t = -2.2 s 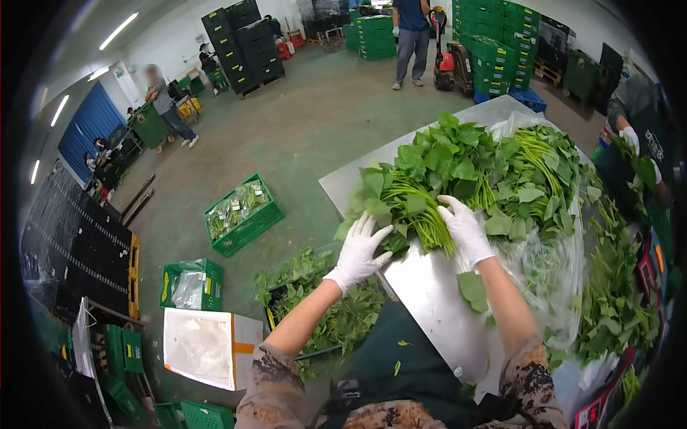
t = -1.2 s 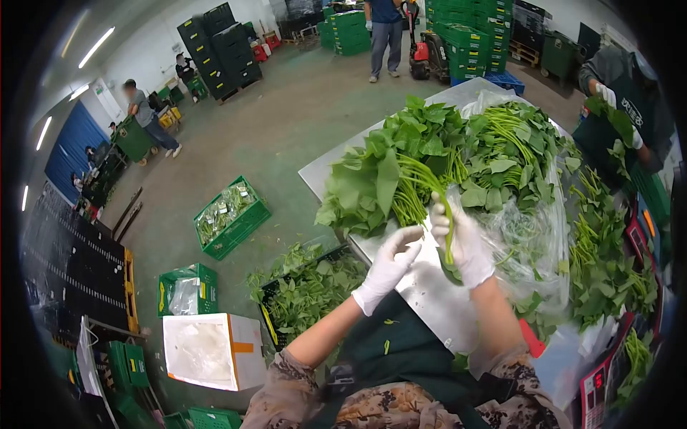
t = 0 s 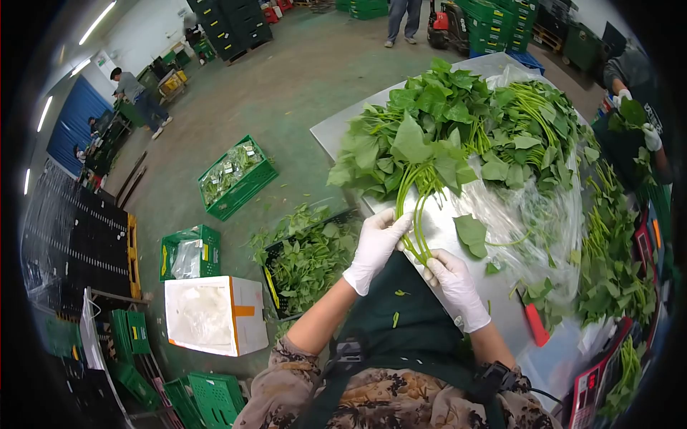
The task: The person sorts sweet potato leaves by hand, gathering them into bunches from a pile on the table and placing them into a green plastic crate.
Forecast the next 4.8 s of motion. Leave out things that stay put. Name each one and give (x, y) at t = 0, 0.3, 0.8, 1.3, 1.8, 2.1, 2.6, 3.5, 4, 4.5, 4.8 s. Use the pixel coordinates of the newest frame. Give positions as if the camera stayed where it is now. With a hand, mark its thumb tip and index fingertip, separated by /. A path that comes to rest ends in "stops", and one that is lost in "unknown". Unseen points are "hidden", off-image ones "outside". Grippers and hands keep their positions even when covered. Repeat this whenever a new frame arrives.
bunch of sweet potato leaves: (416, 177) (420, 175) (435, 175) (433, 187) (427, 186) (431, 187) (436, 185) (244, 197) (327, 222) (350, 214) (336, 210)
left hand: (411, 216)/(413, 221) (406, 216)/(412, 223) (410, 228)/(419, 235) (435, 243)/(454, 231) (423, 238)/(449, 242) (418, 238)/(439, 243) (426, 244)/(427, 241) (268, 210)/(275, 204) (354, 232)/(362, 219) (387, 227)/(397, 222) (398, 225)/(406, 223)
right hand: (428, 260)/(418, 261) (431, 258)/(419, 258) (456, 246)/(443, 257) (448, 264)/(433, 276) (442, 266)/(428, 269) (438, 259)/(425, 265) (434, 248)/(441, 240) (388, 262)/(388, 252) (430, 154)/(436, 152) (477, 148)/(477, 146) (455, 189)/(460, 181)

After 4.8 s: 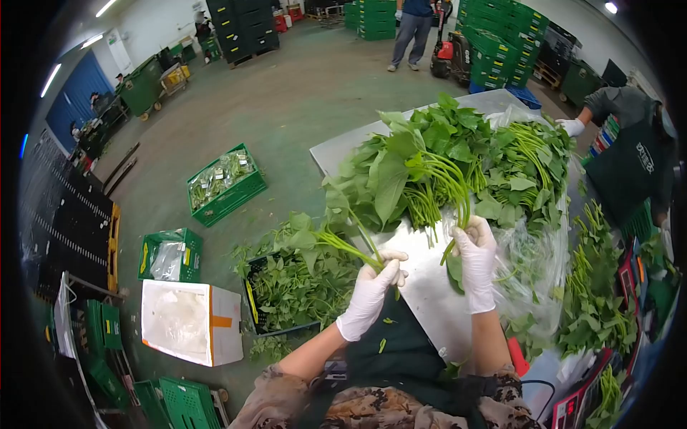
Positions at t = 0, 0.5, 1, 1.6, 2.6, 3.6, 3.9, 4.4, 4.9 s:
bunch of sweet potato leaves: (338, 241) (325, 252) (339, 248) (342, 246) (346, 246) (304, 274) (331, 276) (338, 263) (329, 251)
left hand: (397, 260)/(404, 258) (404, 269)/(404, 256) (401, 279)/(399, 274) (398, 279)/(396, 274) (376, 285)/(378, 284) (351, 280)/(359, 282) (356, 279)/(371, 274) (373, 273)/(383, 271) (378, 260)/(385, 257)
right hand: (454, 229)/(459, 221) (402, 275)/(413, 265) (406, 262)/(411, 244) (404, 255)/(408, 241) (433, 234)/(437, 226) (367, 301)/(365, 291) (433, 236)/(443, 235) (447, 235)/(444, 234) (437, 260)/(439, 256)

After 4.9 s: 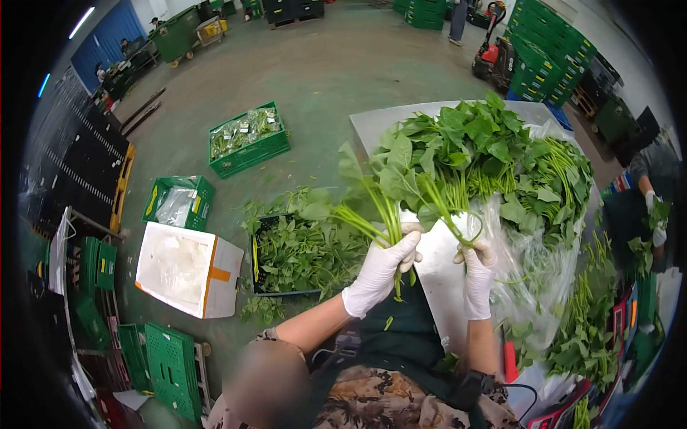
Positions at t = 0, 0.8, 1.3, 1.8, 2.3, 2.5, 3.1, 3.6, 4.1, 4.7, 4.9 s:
bunch of sweet potato leaves: (367, 214) (290, 200) (330, 206) (290, 197) (264, 197) (311, 195) (349, 208) (320, 209) (309, 208) (239, 220) (278, 226)
left hand: (415, 232)/(421, 231) (336, 206)/(350, 203) (370, 242)/(371, 246) (330, 215)/(343, 225) (320, 212)/(324, 224) (357, 229)/(354, 236) (388, 248)/(388, 253) (350, 223)/(367, 234) (348, 231)/(365, 241) (278, 232)/(283, 230) (301, 226)/(314, 227)
right hand: (464, 246)/(466, 243) (405, 245)/(406, 235) (382, 237)/(379, 225) (463, 216)/(460, 212) (444, 221)/(442, 217) (406, 236)/(406, 232) (389, 236)/(387, 234) (431, 232)/(425, 230) (435, 239)/(429, 235) (434, 219)/(437, 217) (448, 197)/(460, 196)

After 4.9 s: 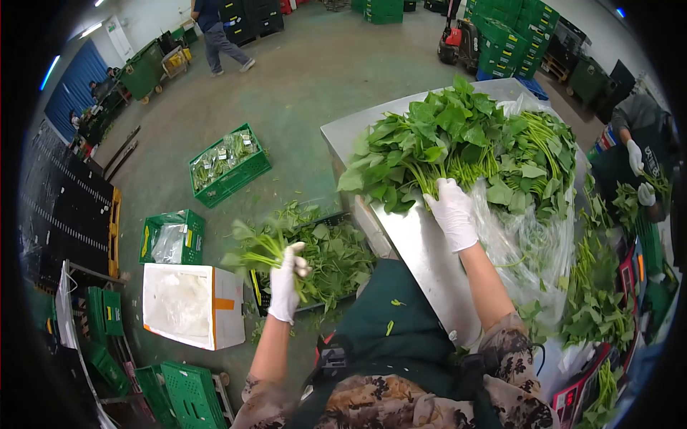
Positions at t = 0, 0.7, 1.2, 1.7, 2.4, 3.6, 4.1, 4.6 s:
bunch of sweet potato leaves: (266, 252) (311, 250) (312, 247) (345, 238) (382, 251) (357, 232) (350, 234) (368, 247)
loose handful of sweet potato leaves: (403, 169) (408, 169) (445, 174) (457, 242) (460, 254) stops
left hand: (289, 248)/(302, 246) (333, 251)/(347, 251) (337, 252)/(350, 254) (370, 249)/(383, 248) (417, 278)/(426, 264) (385, 258)/(402, 262) (402, 256)/(417, 257) (427, 272)/(440, 267)
right hand: (430, 193)/(442, 189) (422, 196)/(450, 163) (484, 196)/(496, 182) (491, 253)/(499, 239) (530, 239)/(529, 239) (459, 273)/(466, 249) (471, 271)/(455, 271) (426, 282)/(416, 283)

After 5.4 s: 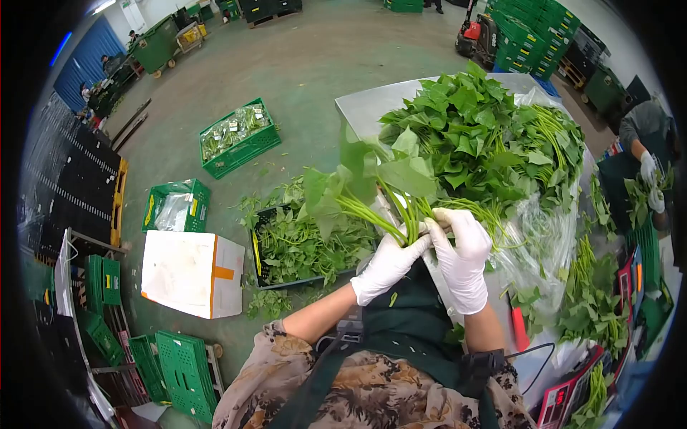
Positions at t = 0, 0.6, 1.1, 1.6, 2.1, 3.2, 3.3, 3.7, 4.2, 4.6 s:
bunch of sweet potato leaves: (378, 202) (339, 191) (305, 186) (365, 212) (375, 196) (362, 183) (360, 183) (358, 196) (289, 200) (273, 198)
large-leaved sweet potato sprig: hidden hidden hidden (461, 195) (485, 158) (428, 174) (428, 172) (462, 183) (485, 184) (416, 187)
left hand: (431, 236)/(435, 226) (361, 186)/(376, 183) (322, 185)/(333, 175) (383, 215)/(394, 222) (419, 214)/(425, 215) (423, 204)/(419, 206) (420, 205)/(417, 206) (401, 203)/(402, 203) (312, 188)/(320, 197) (297, 189)/(307, 187)
right hand: (430, 224)/(439, 214) (398, 280)/(393, 274) (403, 250)/(404, 238) (497, 207)/(498, 203) (502, 208)/(500, 206) (424, 221)/(427, 209) (425, 220)/(428, 210) (447, 213)/(447, 208) (461, 213)/(464, 208) (411, 222)/(419, 204)

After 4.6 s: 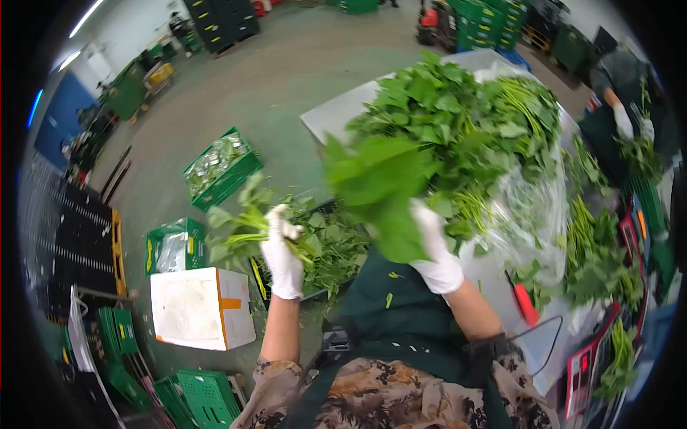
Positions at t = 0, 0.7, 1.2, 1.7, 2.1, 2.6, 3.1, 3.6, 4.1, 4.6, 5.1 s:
bunch of sweet potato leaves: (252, 225) (305, 209) (337, 208) (335, 214) (333, 200) (333, 198) (292, 201) (304, 191) (296, 210) (330, 215) (340, 219)
curved sweet potato sprig: hidden (449, 203) (438, 179) (392, 188) (362, 188) (361, 184) (321, 189) (343, 158) (415, 162) (396, 169) (417, 161)
left hand: (272, 213)/(282, 208) (332, 209)/(347, 205) (377, 214)/(387, 216) (392, 219)/(399, 218) (380, 213)/(388, 220) (384, 224)/(389, 229) (353, 218)/(358, 223) (362, 218)/(365, 223) (350, 222)/(360, 219) (384, 239)/(391, 229) (390, 245)/(398, 232)
right hand: (387, 222)/(391, 203) (479, 207)/(484, 203) (476, 221)/(488, 216) (438, 226)/(444, 224) (442, 231)/(450, 214) (416, 234)/(415, 237) (482, 182)/(472, 189) (379, 247)/(385, 216) (411, 235)/(406, 230) (408, 239)/(404, 233) (418, 235)/(411, 235)

